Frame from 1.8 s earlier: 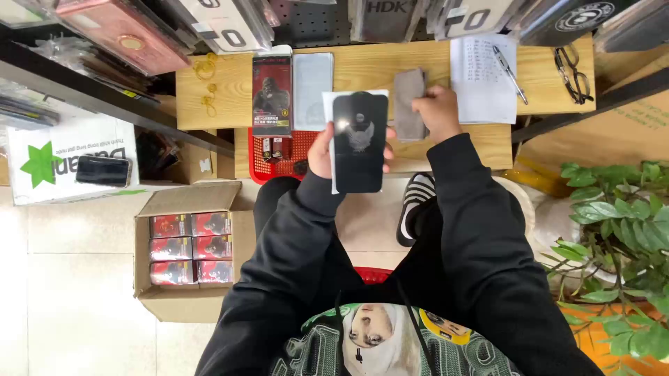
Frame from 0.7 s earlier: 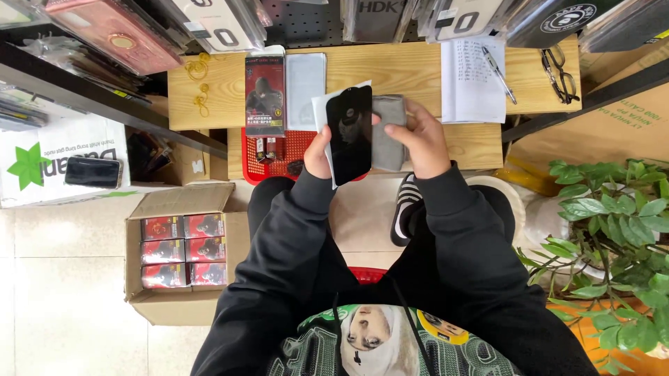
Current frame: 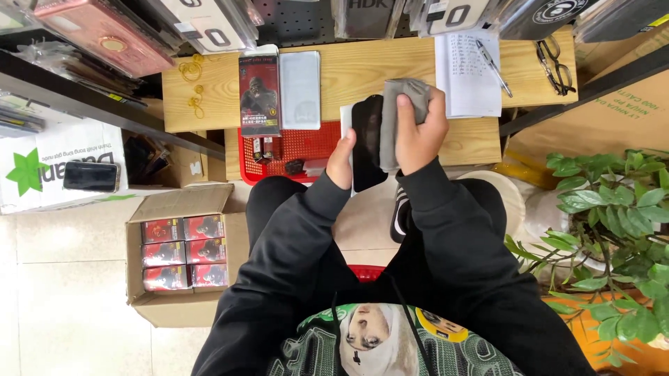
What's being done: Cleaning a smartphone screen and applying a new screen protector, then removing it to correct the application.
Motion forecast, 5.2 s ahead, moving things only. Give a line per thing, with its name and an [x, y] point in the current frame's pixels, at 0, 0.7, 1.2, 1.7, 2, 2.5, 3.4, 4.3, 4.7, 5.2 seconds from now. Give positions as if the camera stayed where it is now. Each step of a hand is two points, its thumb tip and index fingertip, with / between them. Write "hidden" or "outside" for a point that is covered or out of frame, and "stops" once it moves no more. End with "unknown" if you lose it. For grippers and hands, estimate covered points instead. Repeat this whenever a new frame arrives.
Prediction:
black glass screen protector: [368, 143] [340, 125] [362, 139] [369, 154] [368, 151] [366, 149] [337, 129] [342, 120] [324, 120] [331, 122]
white protective sleeve: [347, 123] [308, 107] [340, 116] [355, 123] [354, 123] [347, 117] [304, 98] [308, 98] [284, 91] [291, 98]
gray cleaning cloth: [400, 115] [365, 167] [389, 115] [377, 115] [389, 113] [368, 124] [339, 181] [354, 140] [346, 174] [340, 186]
left hand: [352, 127]/[371, 118] [314, 112]/[359, 101] [339, 123]/[363, 111] [366, 125]/[378, 112] [365, 135]/[378, 123] [350, 123]/[372, 115] [309, 106]/[350, 103] [315, 110]/[354, 102] [288, 98]/[334, 88] [297, 106]/[349, 96]
right hand: [402, 94]/[415, 90] [361, 158]/[376, 155] [388, 101]/[395, 103] [385, 108]/[384, 110] [399, 106]/[395, 106] [373, 117]/[369, 116] [350, 176]/[341, 176] [336, 166]/[327, 156] [333, 196]/[324, 191] [348, 185]/[341, 176]

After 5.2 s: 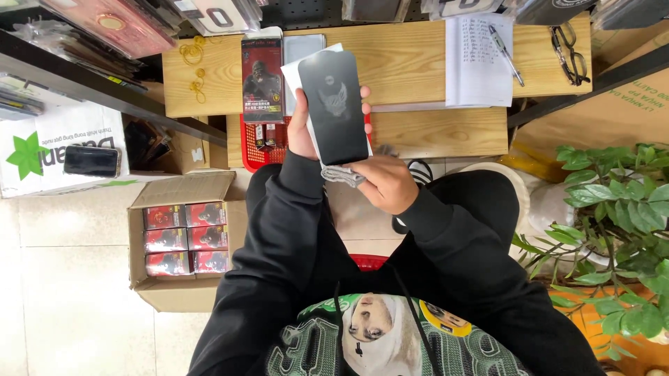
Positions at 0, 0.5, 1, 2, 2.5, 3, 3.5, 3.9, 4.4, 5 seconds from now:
black glass screen protector: [334, 108] [353, 113] [332, 98] [365, 125] [370, 127] [349, 113] [324, 98] [369, 123] [373, 140] [354, 112]
white protective sleeve: [294, 81] [327, 94] [290, 80] [346, 109] [351, 111] [316, 95] [281, 79] [351, 98] [361, 106] [321, 86]
gray cleaning cloth: [343, 174] [373, 117] [336, 160] [387, 101] [392, 98] [375, 113] [365, 140] [393, 99] [386, 101] [347, 144]
left hand: [300, 91]/[354, 80] [335, 99]/[370, 87] [303, 87]/[346, 73] [352, 123]/[355, 109] [360, 121]/[361, 107] [328, 99]/[367, 79] [295, 88]/[334, 68] [358, 105]/[367, 95] [369, 109]/[378, 99] [326, 97]/[373, 93]
right hand: [351, 173]/[345, 165] [379, 104]/[382, 103] [348, 155]/[343, 150] [390, 90]/[403, 87] [397, 85]/[408, 83] [381, 107]/[386, 105] [368, 131]/[376, 130] [397, 84]/[403, 87] [388, 95]/[396, 95] [356, 137]/[349, 138]

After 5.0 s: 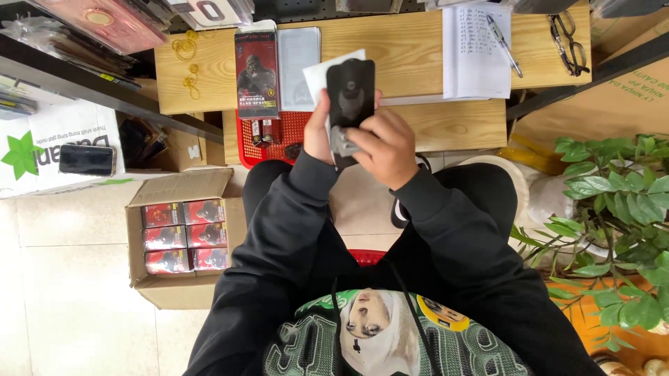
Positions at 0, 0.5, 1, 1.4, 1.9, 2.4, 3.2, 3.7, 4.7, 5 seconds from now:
black glass screen protector: [351, 109] [332, 103] [361, 133] [353, 117] [314, 91] [316, 94] [347, 113] [355, 117] [373, 110] [411, 106]
white protective sleeve: [317, 82] [288, 75] [345, 99] [326, 85] [272, 71] [270, 67] [308, 82] [318, 87] [364, 100] [363, 114]
gray cleaning cloth: [344, 141] [388, 131] [377, 87] [371, 97] [343, 136] [402, 120] [396, 89] [395, 80] [394, 62] [394, 62]
left hand: [322, 94]/[370, 89] [297, 85]/[345, 68] [352, 96]/[382, 92] [332, 99]/[355, 91] [280, 78]/[325, 62] [278, 78]/[326, 59] [314, 93]/[364, 80] [323, 95]/[375, 89] [376, 110]/[380, 78] [347, 93]/[385, 82]
right hand: [353, 134]/[346, 135] [388, 119]/[401, 123] [367, 105]/[368, 88] [351, 128]/[344, 116] [333, 163]/[324, 158] [431, 91]/[417, 89] [402, 82]/[416, 52] [408, 73]/[420, 46] [382, 93]/[383, 64] [450, 59]/[416, 48]

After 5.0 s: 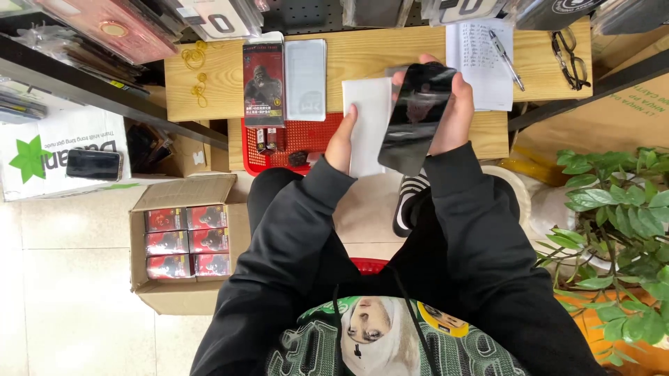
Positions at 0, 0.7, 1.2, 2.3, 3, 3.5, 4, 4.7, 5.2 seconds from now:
black glass screen protector: [416, 118] [392, 142] [343, 112] [350, 113] [343, 109] [348, 113] [372, 135] [365, 125] [366, 134]
white protective sleeve: [368, 125] [361, 118] [309, 87] [316, 91] [306, 86] [315, 88] [357, 103] [332, 100] [343, 105]
gray cleaning cloth: [395, 72] [395, 72] [400, 98] [406, 98] [387, 113] [394, 129] [383, 102] [430, 89] [381, 99]
left hand: [353, 104]/[390, 94] [364, 117]/[417, 127] [311, 96]/[362, 92] [321, 102]/[368, 95] [313, 98]/[356, 83] [320, 99]/[362, 87] [362, 111]/[382, 103] [338, 110]/[386, 105] [349, 112]/[380, 103]
right hand: [455, 74]/[421, 63] [426, 84]/[387, 70] [408, 91]/[422, 80] [407, 90]/[416, 85] [390, 103]/[387, 104] [378, 105]/[377, 102] [398, 99]/[390, 82] [439, 94]/[431, 80] [389, 109]/[376, 92]

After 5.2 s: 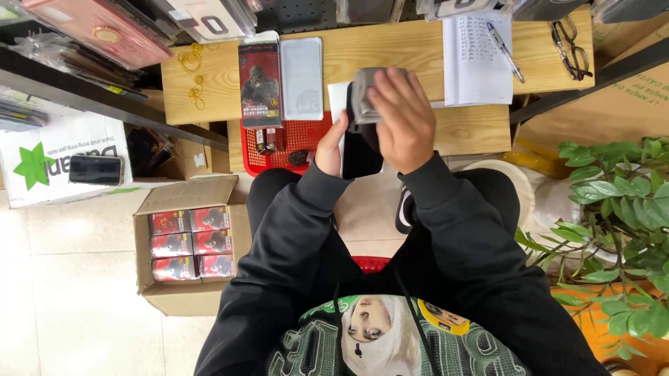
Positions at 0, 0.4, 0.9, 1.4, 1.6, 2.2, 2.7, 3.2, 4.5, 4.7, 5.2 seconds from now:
black glass screen protector: [362, 131] [359, 141] [348, 106] [352, 117] [358, 118] [326, 99] [373, 128] [368, 131] [380, 135] [369, 138] [365, 146]
white protective sleeve: [338, 102] [337, 101] [309, 89] [318, 94] [330, 98] [284, 84] [351, 111] [346, 112] [360, 113] [347, 110] [341, 110]
gray cleaning cloth: [371, 95] [376, 104] [364, 127] [393, 112] [400, 104] [362, 135] [398, 93] [378, 102] [390, 92] [373, 95] [372, 99]
left hand: [344, 109]/[374, 99] [345, 110]/[368, 100] [319, 103]/[365, 96] [326, 102]/[357, 87] [339, 106]/[370, 86] [299, 93]/[341, 68] [350, 120]/[360, 109] [356, 109]/[378, 100] [370, 117]/[383, 95] [357, 115]/[376, 97] [355, 119]/[364, 105]
right hand: [383, 105]/[369, 88] [359, 119]/[350, 103] [351, 153]/[330, 145] [391, 91]/[402, 87] [407, 76]/[413, 74] [362, 126]/[372, 112] [400, 78]/[410, 78] [378, 92]/[388, 92] [389, 82]/[393, 81] [383, 104]/[372, 87] [366, 119]/[361, 100]

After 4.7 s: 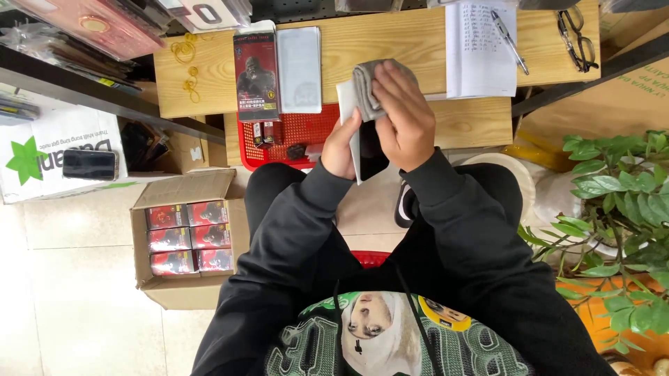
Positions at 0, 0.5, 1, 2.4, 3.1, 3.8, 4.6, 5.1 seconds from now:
black glass screen protector: [370, 134] [366, 141] [345, 92] [362, 71] [310, 91] [364, 128] [359, 151] [343, 99]
white protective sleeve: [347, 104] [341, 105] [314, 89] [335, 100] [261, 74] [327, 99] [331, 95] [302, 80]
gray cleaning cloth: [374, 89] [373, 94] [362, 110] [365, 114] [337, 157] [423, 96] [383, 102] [358, 131]
left hand: [358, 110]/[377, 90] [355, 113]/[365, 98] [321, 103]/[343, 92] [362, 114]/[360, 86] [277, 84]/[321, 58] [334, 108]/[386, 101] [336, 109]/[360, 103] [312, 97]/[358, 88]
right hand: [385, 99]/[374, 81] [368, 114]/[362, 95] [351, 138]/[340, 125] [372, 98]/[381, 92] [344, 148]/[343, 143] [437, 92]/[440, 75] [361, 123]/[346, 111] [341, 154]/[321, 148]

